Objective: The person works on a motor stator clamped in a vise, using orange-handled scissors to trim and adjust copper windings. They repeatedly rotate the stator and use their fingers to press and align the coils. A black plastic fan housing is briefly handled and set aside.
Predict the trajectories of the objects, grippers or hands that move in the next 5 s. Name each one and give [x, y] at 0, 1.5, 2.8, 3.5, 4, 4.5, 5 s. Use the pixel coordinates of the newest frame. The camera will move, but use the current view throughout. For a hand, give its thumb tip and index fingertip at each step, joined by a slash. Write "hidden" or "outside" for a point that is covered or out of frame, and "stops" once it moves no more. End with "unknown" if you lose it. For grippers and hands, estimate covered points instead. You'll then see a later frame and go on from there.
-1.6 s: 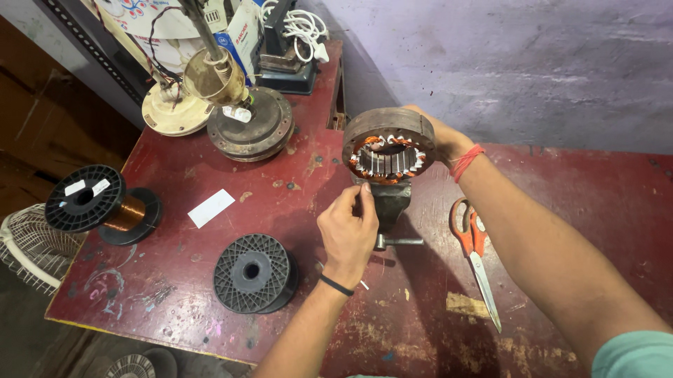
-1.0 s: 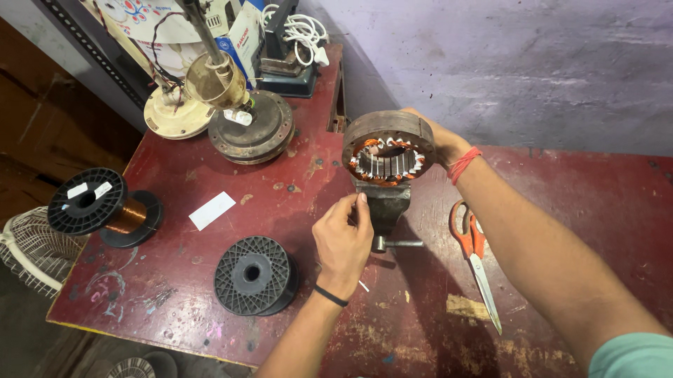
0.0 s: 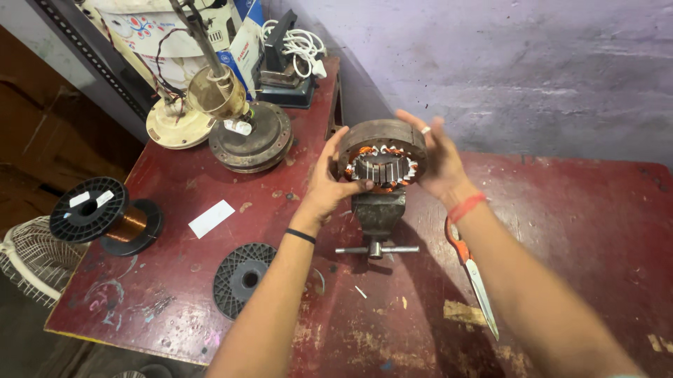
black plastic spool with lattice flange: [248, 280] [248, 280] [243, 288] [235, 313] [222, 304] stops
left hand: [372, 186]/[349, 127] [350, 232]/[314, 155] [216, 307]/[244, 221] [267, 351]/[237, 252] [360, 190]/[351, 127] [361, 189]/[362, 149] [362, 192]/[364, 149]
right hand: [440, 124]/[399, 116] [417, 190]/[437, 142] [437, 244]/[426, 257] [405, 268]/[408, 258] [351, 201]/[364, 195] [360, 204]/[364, 205] [397, 314]/[398, 315]

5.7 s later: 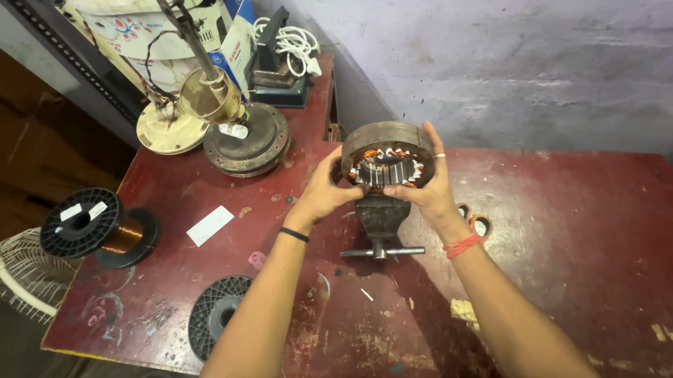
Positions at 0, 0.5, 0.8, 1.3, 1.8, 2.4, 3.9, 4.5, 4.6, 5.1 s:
left hand: [366, 191]/[363, 150] [365, 190]/[364, 147] [370, 190]/[367, 149] [361, 194]/[361, 152] [360, 196]/[360, 152] [372, 194]/[364, 152] [367, 279]/[372, 273] [359, 196]/[365, 202] [364, 191]/[366, 198] [371, 185]/[373, 196]
right hand: [387, 194]/[423, 128] [377, 192]/[384, 156] [377, 193]/[385, 155] [378, 194]/[383, 157] [376, 193]/[382, 162] [380, 188]/[385, 158] [356, 223]/[356, 211] [372, 208]/[374, 207] [375, 205]/[377, 205] [418, 188]/[423, 189]

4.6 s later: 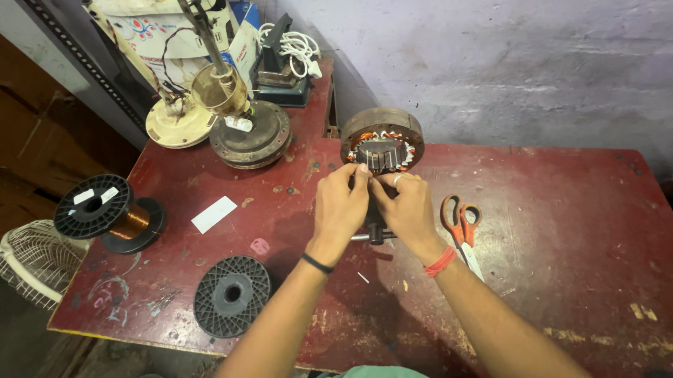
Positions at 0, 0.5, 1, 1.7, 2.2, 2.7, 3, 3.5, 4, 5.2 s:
left hand: [362, 167]/[364, 176] [369, 161]/[370, 174] [371, 157]/[373, 160] [377, 184]/[373, 175] [379, 181]/[376, 173] [368, 175]/[368, 180] [362, 175]/[363, 184] [367, 177]/[366, 190] [367, 177]/[366, 191] [364, 183]/[361, 201]
right hand: [372, 181]/[374, 182] [412, 167]/[416, 168] [436, 108]/[393, 133] [420, 92]/[381, 122] [393, 121]/[392, 127] [388, 130]/[385, 124] [381, 135]/[377, 135] [387, 134]/[379, 133] [393, 130]/[384, 123] [390, 126]/[381, 125]

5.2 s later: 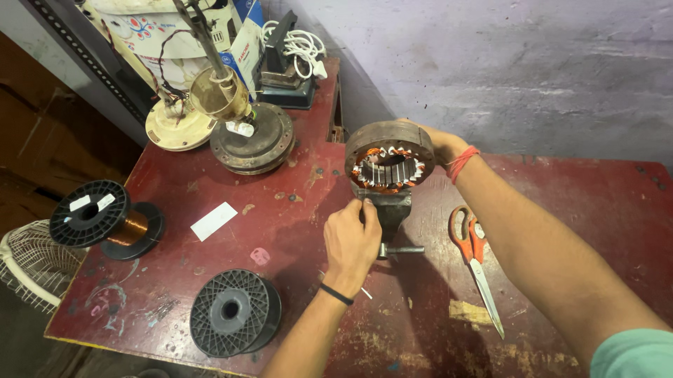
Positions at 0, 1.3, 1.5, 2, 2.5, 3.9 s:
left hand: [368, 200]/[364, 217] [375, 186]/[368, 142] [373, 189]/[369, 145] [372, 187]/[371, 151] stops
right hand: [396, 134]/[387, 132] [456, 142]/[410, 130] [409, 185]/[410, 138] [384, 189]/[390, 160] [403, 189]/[401, 155] [381, 193]/[395, 148]

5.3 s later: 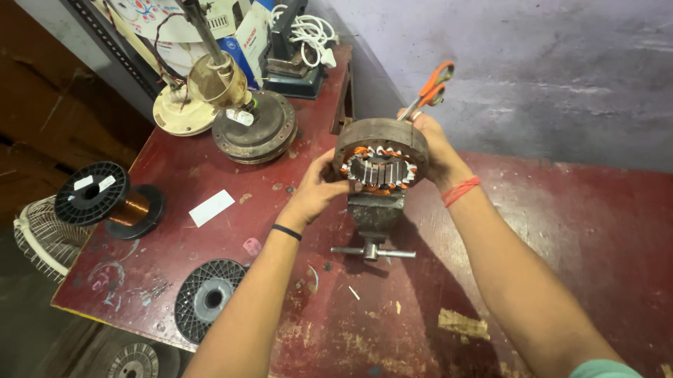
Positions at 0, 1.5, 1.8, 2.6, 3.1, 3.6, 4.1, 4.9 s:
orange-handled scissors: [414, 106] [397, 99] [393, 98] [394, 96] [397, 95] [573, 227] [437, 247] [413, 265]
right hand: [402, 119]/[402, 118] [380, 121]/[368, 126] [379, 121]/[371, 122] [379, 124]/[380, 121] [383, 122]/[386, 117] [493, 209]/[509, 208] [379, 208]/[379, 201] [376, 221]/[380, 223]

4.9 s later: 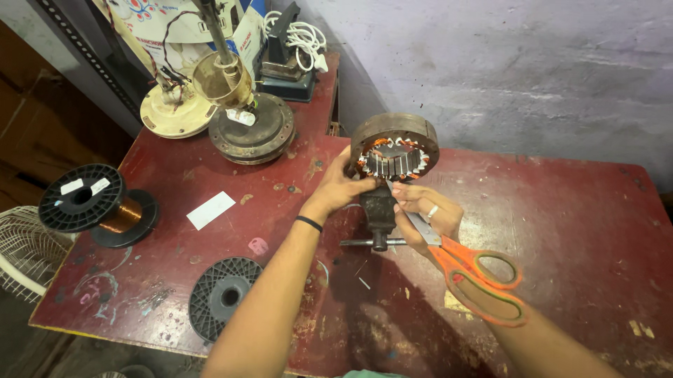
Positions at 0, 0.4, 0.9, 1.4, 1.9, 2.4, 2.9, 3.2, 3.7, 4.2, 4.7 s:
orange-handled scissors: [435, 243] [427, 245] [421, 239] [424, 240] [419, 251] [420, 253] [408, 255] [427, 255] [494, 259] [472, 264] [472, 264]
left hand: [375, 184]/[370, 144] [371, 181]/[370, 146] [369, 186]/[373, 148] [372, 184]/[371, 147] [375, 184]/[371, 146] [376, 185]/[372, 146] [376, 185]/[370, 146] [375, 184]/[371, 146] [377, 188]/[373, 147] [363, 222]/[335, 179] [282, 331]/[249, 232]
right hand: [399, 205]/[405, 206] [385, 200]/[389, 196] [382, 195]/[387, 193] [384, 199]/[388, 196] [392, 205]/[394, 207] [394, 208]/[397, 208] [389, 205]/[390, 206] [398, 209]/[403, 208] [488, 266]/[490, 261] [476, 247]/[492, 234] [322, 322]/[317, 288]

